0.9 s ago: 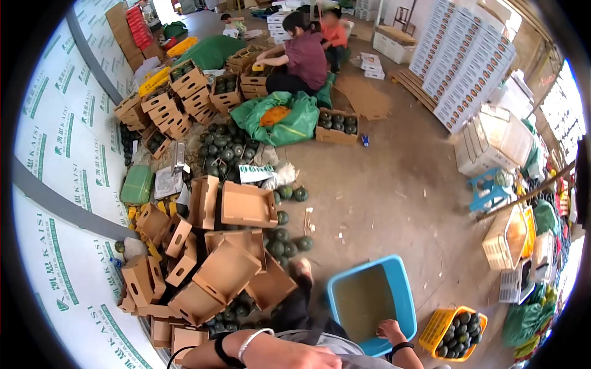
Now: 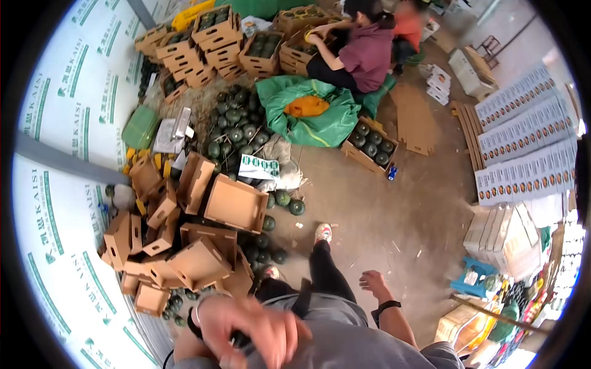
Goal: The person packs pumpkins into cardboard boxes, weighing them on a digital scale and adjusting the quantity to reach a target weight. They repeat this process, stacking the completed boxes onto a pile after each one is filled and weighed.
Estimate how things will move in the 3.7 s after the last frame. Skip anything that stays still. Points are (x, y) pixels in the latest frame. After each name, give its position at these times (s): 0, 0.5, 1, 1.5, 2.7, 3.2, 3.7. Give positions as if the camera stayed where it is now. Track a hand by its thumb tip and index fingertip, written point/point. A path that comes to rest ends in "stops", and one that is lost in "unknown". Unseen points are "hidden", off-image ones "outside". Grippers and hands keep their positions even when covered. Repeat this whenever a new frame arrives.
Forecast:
left hand: (245, 349)/(275, 349) (244, 305)/(243, 304) (227, 222)/(228, 223) (188, 149)/(191, 152) (164, 57)/(164, 58) (163, 54)/(162, 57) (156, 49)/(155, 55)
right hand: (363, 276)/(362, 274) (377, 189)/(376, 188) (322, 158)/(322, 160) (288, 82)/(288, 84) (204, 31)/(215, 29) (189, 41)/(196, 43) (126, 126)/(127, 131)

